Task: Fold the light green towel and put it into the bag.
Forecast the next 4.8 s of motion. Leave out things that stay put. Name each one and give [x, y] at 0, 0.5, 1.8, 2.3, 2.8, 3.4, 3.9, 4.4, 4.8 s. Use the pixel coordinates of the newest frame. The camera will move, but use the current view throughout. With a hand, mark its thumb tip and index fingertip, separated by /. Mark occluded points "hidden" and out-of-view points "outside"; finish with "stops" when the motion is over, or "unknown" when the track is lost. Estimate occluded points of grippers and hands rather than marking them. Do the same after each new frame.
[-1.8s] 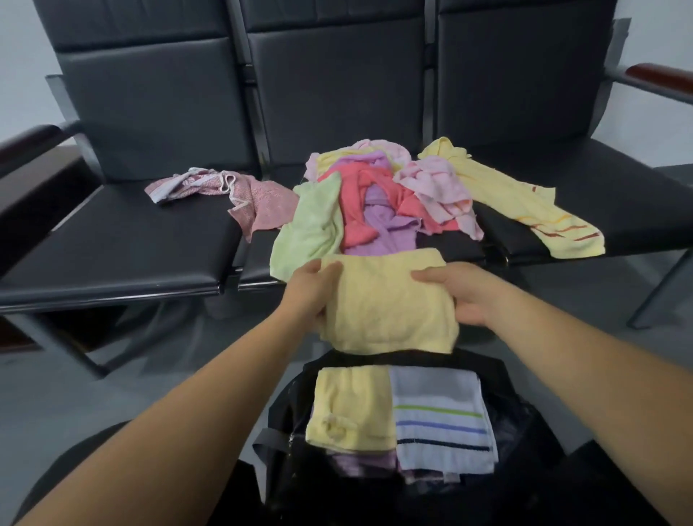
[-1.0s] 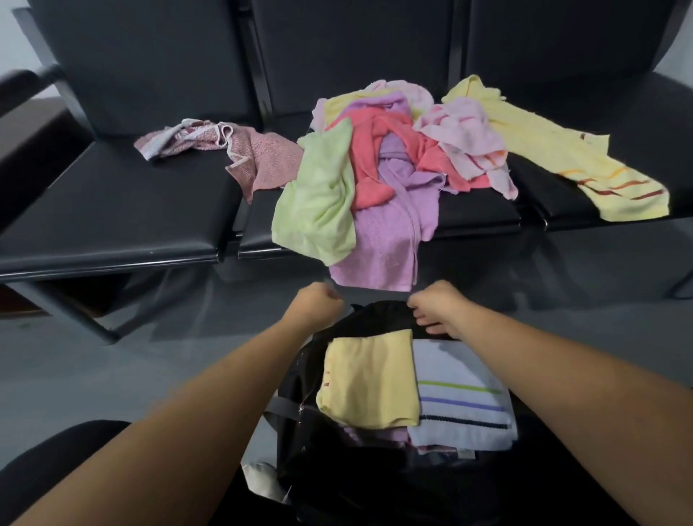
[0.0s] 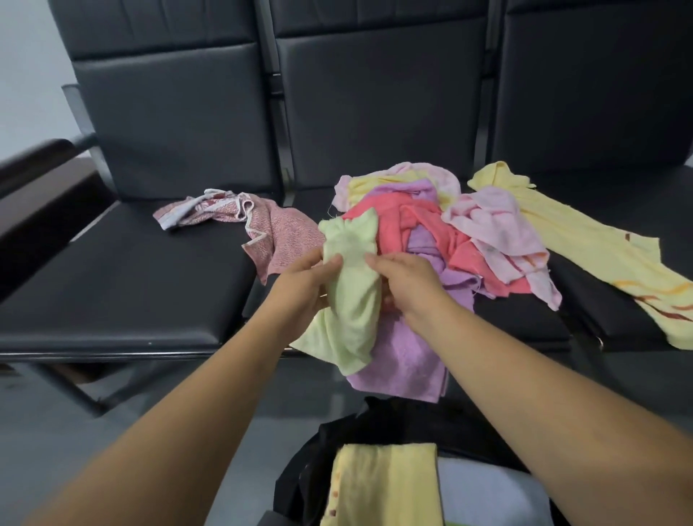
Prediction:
light green towel: [346, 293] [344, 246] hidden hidden hidden hidden outside [575, 421] hidden
left hand: [340, 261]/[351, 256] [335, 117]/[333, 130] unknown
right hand: [364, 256]/[364, 269] [377, 134]/[366, 149] unknown

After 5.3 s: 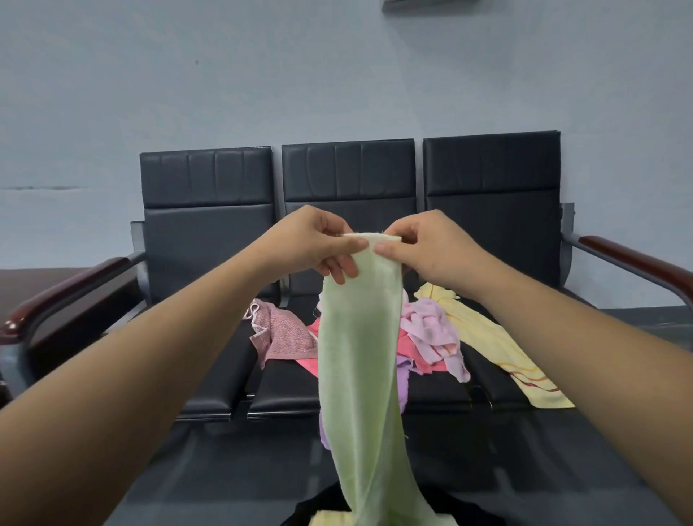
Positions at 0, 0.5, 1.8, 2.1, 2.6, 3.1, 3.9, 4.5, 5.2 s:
light green towel: [365, 374] [392, 350] [399, 358] [395, 384] [379, 387] [390, 378] [374, 379] [374, 383] [378, 365]
left hand: [366, 241]/[355, 256] [339, 217]/[345, 224] [378, 345]/[387, 348] [382, 295]/[400, 296] [348, 299]/[375, 300] [363, 338]/[370, 345] [344, 321]/[357, 317] [337, 322]/[345, 318] [337, 312]/[340, 315]
right hand: [376, 244]/[379, 255] [434, 202]/[431, 201] [406, 214]/[404, 208] [408, 290]/[408, 298] [406, 326]/[400, 312] [413, 316]/[406, 317] [407, 316]/[404, 313] [408, 313]/[404, 310] [413, 311]/[408, 310]

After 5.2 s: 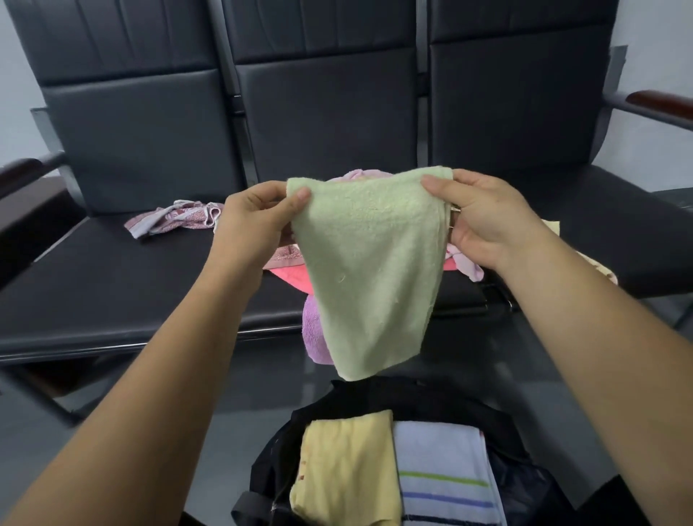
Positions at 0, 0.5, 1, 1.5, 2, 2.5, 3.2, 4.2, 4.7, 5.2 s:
light green towel: [371, 266] [369, 282] [372, 282] [375, 276] [372, 225] [385, 230] [407, 274] [387, 310] [412, 314] [442, 368]
left hand: [305, 192]/[312, 199] [306, 207]/[303, 215] [306, 217]/[306, 208] [313, 209]/[321, 207] [300, 162]/[298, 162] [317, 167]/[311, 120] [383, 250]/[402, 228] [334, 254]/[348, 251] [359, 289]/[361, 270] [389, 319]/[387, 316]
right hand: [423, 183]/[415, 183] [415, 197]/[413, 194] [421, 198]/[418, 199] [425, 182]/[420, 191] [446, 129]/[446, 129] [405, 173]/[428, 97] [415, 181]/[435, 165] [417, 284]/[407, 269] [439, 264]/[440, 248] [473, 329]/[473, 317]

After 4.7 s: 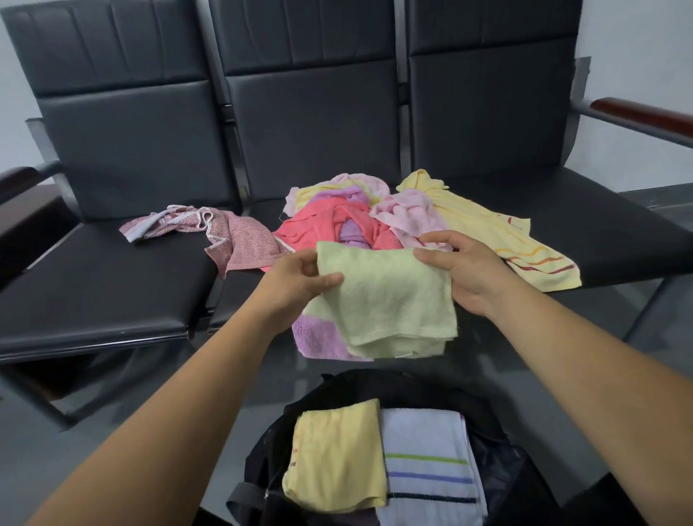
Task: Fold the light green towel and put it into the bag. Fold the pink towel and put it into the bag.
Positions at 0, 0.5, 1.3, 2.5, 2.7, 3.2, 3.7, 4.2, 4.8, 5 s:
light green towel: [388, 299] [419, 350] [435, 452] [429, 443] stops
coral pink towel: [323, 226] [323, 226] [323, 226] [323, 226] [323, 226] [323, 226] [294, 203] [240, 161] hidden hidden
left hand: [341, 279]/[343, 262] [369, 307]/[368, 304] [389, 404]/[389, 406] [382, 397]/[380, 403] [369, 330]/[371, 336] [322, 275]/[316, 267] [313, 215]/[311, 219] [287, 165]/[290, 164] outside [305, 39]/[315, 37]
right hand: [412, 255]/[414, 241] [446, 313]/[445, 302] [457, 411]/[461, 404] [451, 392]/[456, 395] [421, 320]/[427, 326] [351, 250]/[360, 235] [332, 243]/[326, 229] [311, 179]/[337, 186] outside outside

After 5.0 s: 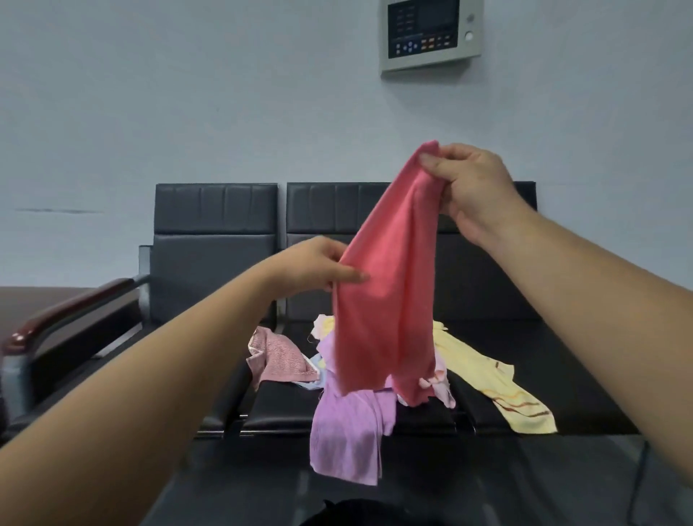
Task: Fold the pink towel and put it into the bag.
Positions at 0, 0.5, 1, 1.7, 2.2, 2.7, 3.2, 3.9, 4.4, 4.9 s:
coral pink towel: [392, 282] [411, 266] [420, 361] [392, 396] [386, 385] [406, 366] [378, 365] [386, 370] [388, 389] [373, 401]
left hand: [364, 281]/[367, 278] [331, 182]/[335, 185] [321, 241]/[326, 241] [368, 253]/[364, 257] [357, 296]/[359, 300] [361, 239]/[345, 239] [356, 234]/[353, 241] [388, 329]/[386, 324] [369, 289]/[389, 294] [356, 304]/[374, 322]
right hand: [415, 162]/[417, 164] [503, 162]/[506, 158] [487, 200]/[491, 196] [418, 246]/[401, 251] [409, 244]/[407, 254] [443, 225]/[443, 236] [432, 229]/[422, 227] [410, 234]/[395, 237] [415, 285]/[410, 311] [385, 318]/[380, 317]

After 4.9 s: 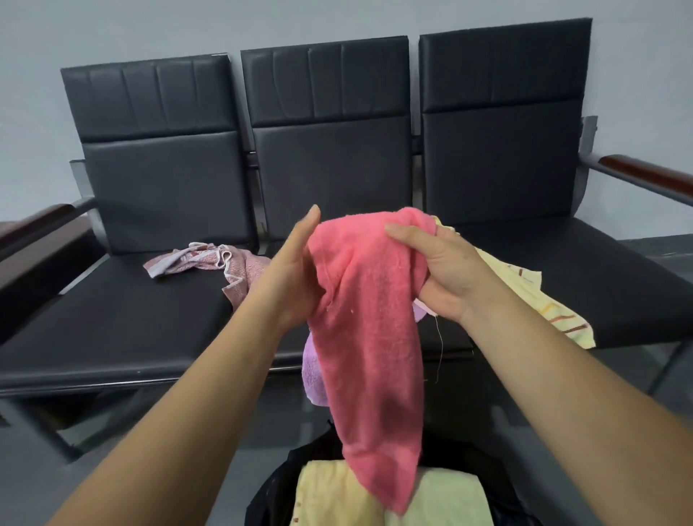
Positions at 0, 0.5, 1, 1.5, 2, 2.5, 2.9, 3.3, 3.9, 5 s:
coral pink towel: [371, 342] [372, 358] [373, 337] [366, 338] [373, 333] [369, 316] [373, 322] [372, 318] [371, 309] [364, 324]
left hand: [336, 214]/[367, 239] [360, 284]/[372, 275] [353, 307]/[354, 296] [341, 292]/[348, 275] [328, 266]/[339, 251] [319, 250]/[334, 248] [315, 260]/[325, 260] [318, 262]/[322, 245] [346, 261]/[351, 228] [328, 279]/[333, 257]
right hand: [383, 232]/[376, 230] [398, 243]/[376, 252] [388, 257]/[386, 247] [395, 264]/[393, 257] [406, 256]/[393, 248] [431, 224]/[409, 224] [417, 244]/[408, 246] [425, 245]/[418, 239] [369, 280]/[378, 219] [393, 283]/[391, 261]

